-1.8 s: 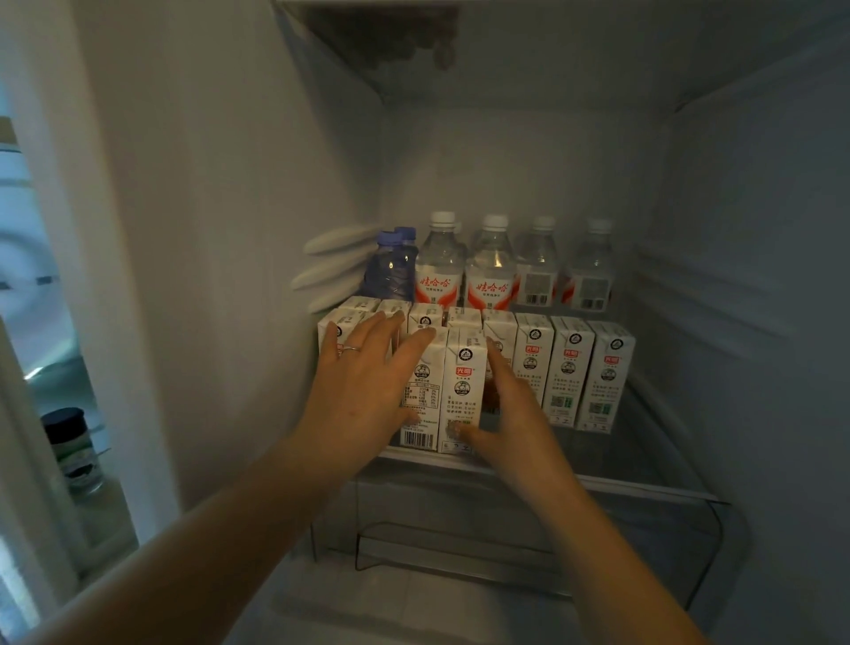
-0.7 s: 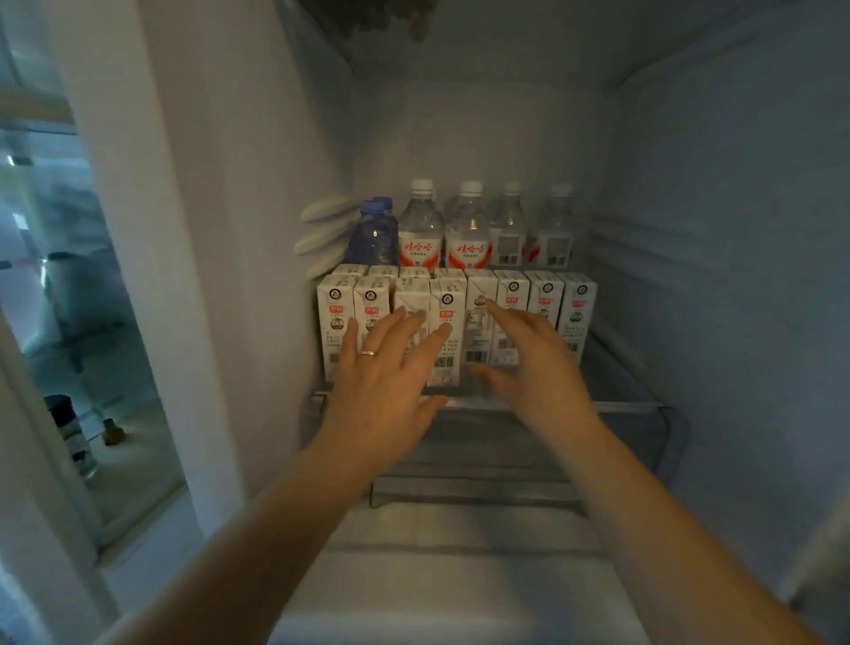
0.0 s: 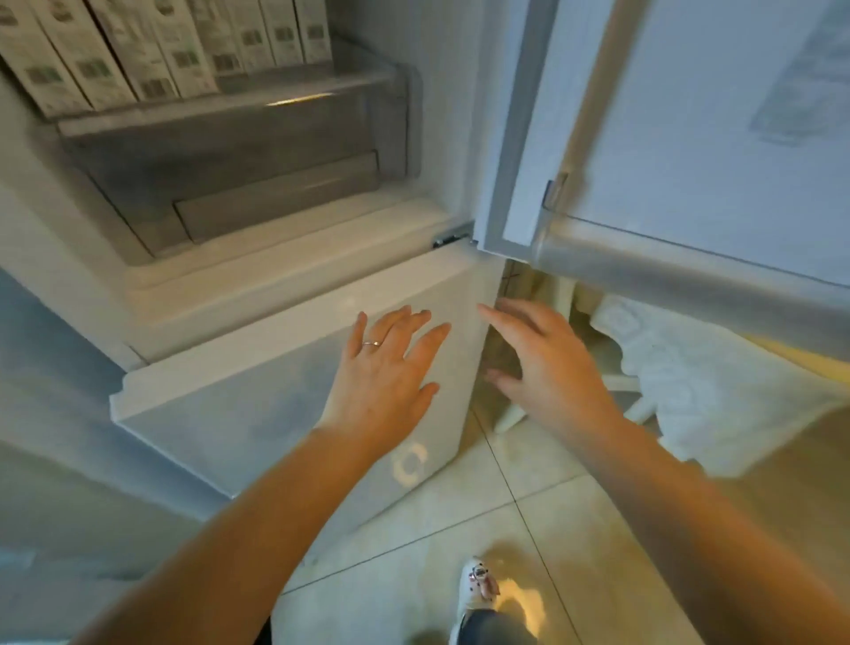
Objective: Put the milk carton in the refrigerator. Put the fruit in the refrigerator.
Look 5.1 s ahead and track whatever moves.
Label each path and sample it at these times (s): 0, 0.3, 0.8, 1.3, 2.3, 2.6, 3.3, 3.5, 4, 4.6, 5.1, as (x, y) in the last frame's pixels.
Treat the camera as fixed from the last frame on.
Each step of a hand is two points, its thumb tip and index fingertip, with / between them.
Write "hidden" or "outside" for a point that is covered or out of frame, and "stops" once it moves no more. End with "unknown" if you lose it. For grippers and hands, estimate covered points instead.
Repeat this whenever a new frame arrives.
left hand: (429, 391)/(437, 324) (600, 455)/(624, 396) outside outside outside outside outside outside outside outside outside
right hand: (482, 371)/(481, 301) (680, 455)/(692, 388) outside outside outside outside outside outside outside outside outside

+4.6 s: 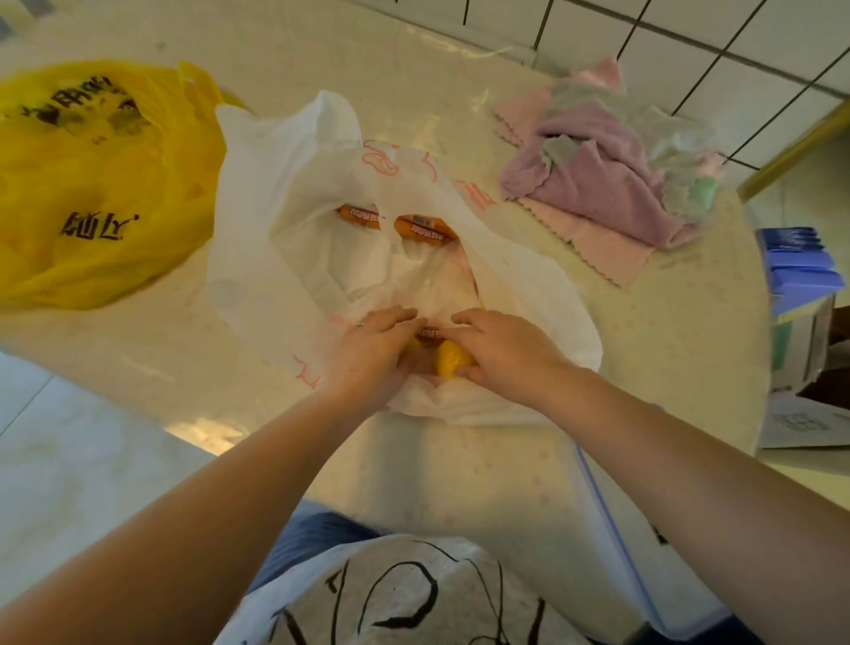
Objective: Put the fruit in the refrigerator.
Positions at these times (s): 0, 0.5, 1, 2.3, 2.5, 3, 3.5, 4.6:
orange-yellow fruit with stem: (408, 350) (402, 342) (255, 176) hidden hidden hidden outside outside
round yellow fruit: (454, 358) (453, 353) (362, 177) hidden hidden hidden outside outside
left hand: (414, 353)/(419, 325) (409, 358)/(410, 318) (289, 194)/(244, 127) unknown
right hand: (451, 365)/(435, 321) (449, 369)/(439, 322) (365, 223)/(360, 138) unknown

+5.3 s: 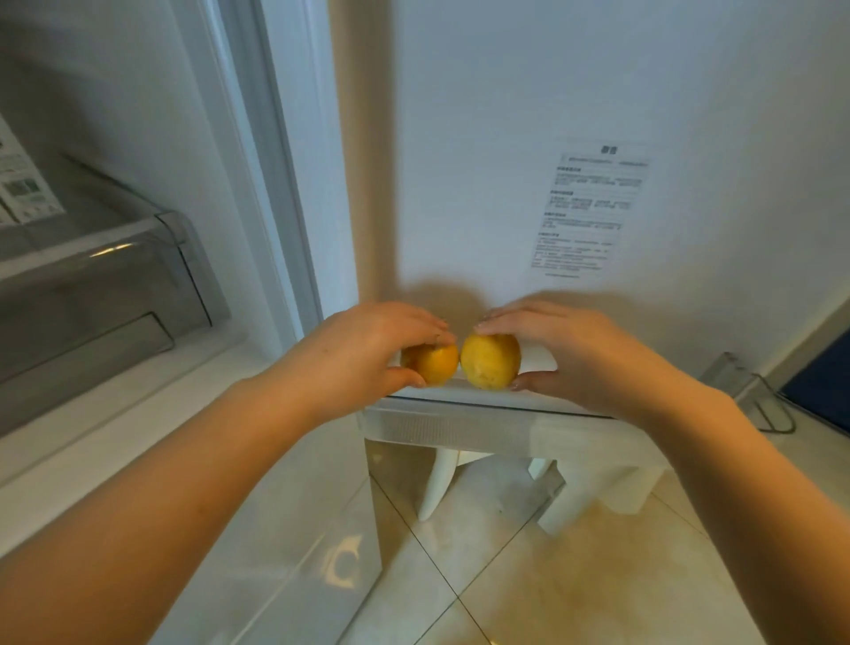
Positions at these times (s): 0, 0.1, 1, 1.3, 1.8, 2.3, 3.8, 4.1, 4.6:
orange-yellow fruit with stem: (429, 359) (432, 363) (433, 399) (433, 399) (433, 399) hidden hidden hidden hidden
round yellow fruit: (490, 359) (492, 365) (489, 391) (489, 391) (489, 391) hidden hidden hidden hidden
left hand: (429, 380)/(457, 329) (428, 381)/(460, 336) (447, 363)/(466, 320) (485, 464)/(510, 414) outside outside (834, 277)/(820, 267) (794, 246)/(782, 238) (741, 224)/(732, 221)
right hand: (506, 389)/(471, 326) (509, 390)/(472, 332) (511, 371)/(482, 320) (579, 470)/(556, 384) outside outside outside (830, 246)/(816, 231) (766, 226)/(749, 215)

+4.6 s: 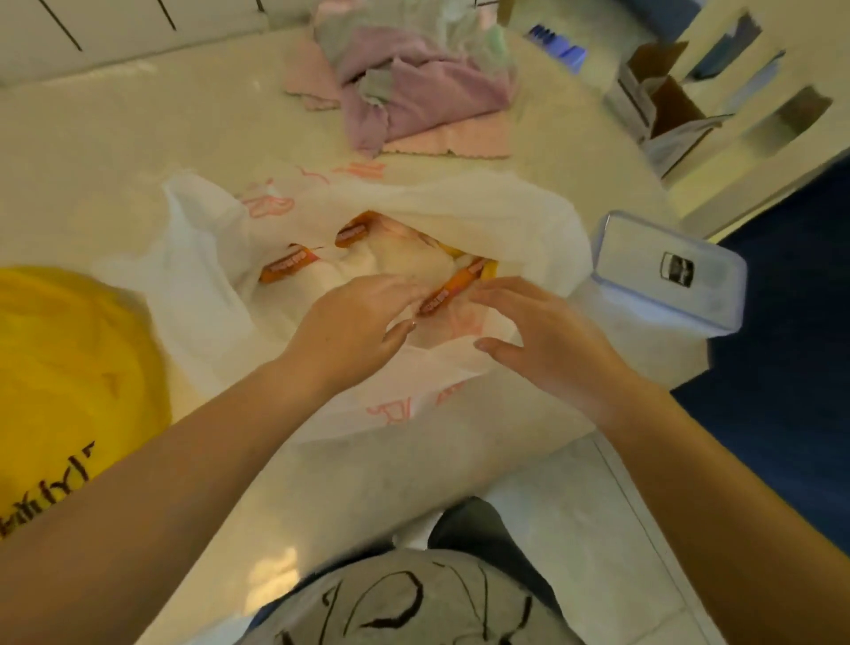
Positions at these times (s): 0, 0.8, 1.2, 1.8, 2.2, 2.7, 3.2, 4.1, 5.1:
white plastic bag with red print: (365, 293) (374, 274) (389, 255) (396, 242) (419, 230) (419, 230) (419, 230) hidden hidden
round yellow fruit: (426, 221) (426, 221) (426, 221) (431, 224) (414, 210) (241, 318) outside hidden hidden
speckled yellow fruit: (452, 242) (452, 242) (452, 242) (451, 248) (459, 231) (331, 276) outside hidden hidden
left hand: (413, 313)/(422, 286) (412, 274)/(440, 204) (419, 254)/(421, 182) (411, 237)/(426, 204) (412, 224)/(407, 188) (273, 345)/(196, 297) unknown
right hand: (476, 338)/(463, 286) (465, 277)/(441, 221) (459, 245)/(439, 169) (462, 261)/(449, 229) (467, 249)/(458, 206) (345, 310)/(304, 241) outside unknown

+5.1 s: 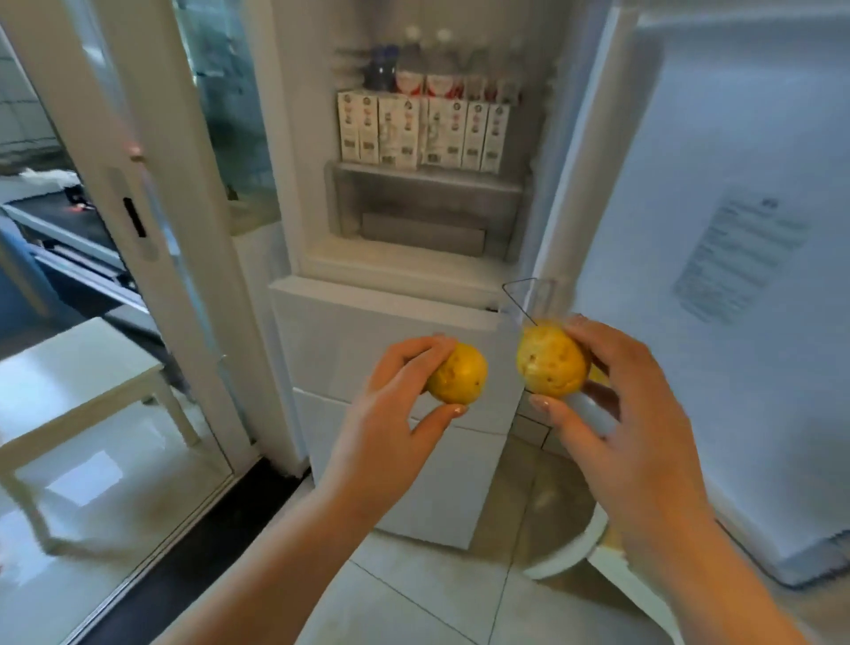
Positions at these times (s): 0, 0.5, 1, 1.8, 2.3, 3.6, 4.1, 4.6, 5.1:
round yellow fruit: (456, 374) (538, 272) (573, 291) (558, 296) (551, 289) hidden hidden hidden hidden
speckled yellow fruit: (552, 360) (624, 292) (611, 305) (581, 312) (577, 306) hidden hidden hidden hidden
left hand: (464, 405)/(456, 335) (538, 302)/(547, 241) (552, 307)/(594, 271) (549, 293)/(570, 299) (550, 289)/(577, 285) unknown
right hand: (529, 405)/(556, 327) (597, 339)/(616, 262) (600, 340)/(602, 281) (570, 329)/(579, 296) (578, 337)/(597, 300) unknown

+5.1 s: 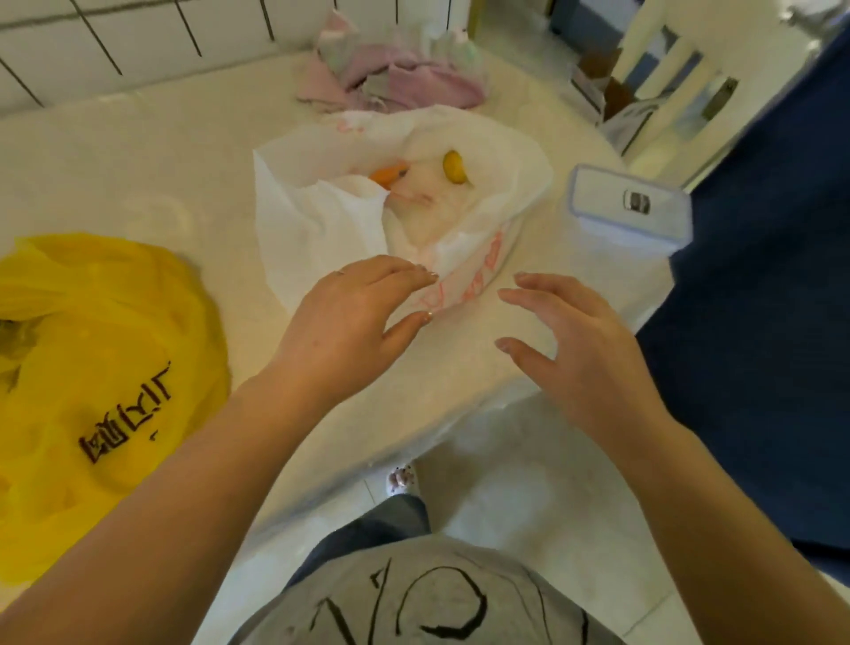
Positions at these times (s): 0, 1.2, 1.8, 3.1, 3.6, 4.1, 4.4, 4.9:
white plastic bag with red print: (398, 213) (382, 234) (408, 218) (443, 190) (443, 190) (443, 190) (443, 190) hidden
yellow fruit with stem: hidden hidden hidden (498, 219) (507, 222) (440, 106) (281, 171) hidden
speckled yellow fruit: (454, 168) (454, 168) (454, 168) (458, 163) (462, 169) (434, 85) (299, 95) hidden
left hand: (423, 313)/(428, 276) (492, 174)/(472, 180) (551, 186)/(523, 167) (508, 230)/(509, 209) (520, 223)/(498, 212) (454, 117)/(419, 81) (317, 187)/(231, 133) unknown
right hand: (502, 343)/(505, 293) (489, 186)/(466, 177) (518, 164)/(502, 163) (464, 166)/(439, 158) (479, 182)/(453, 165) (442, 110)/(420, 68) (320, 134)/(270, 56) unknown

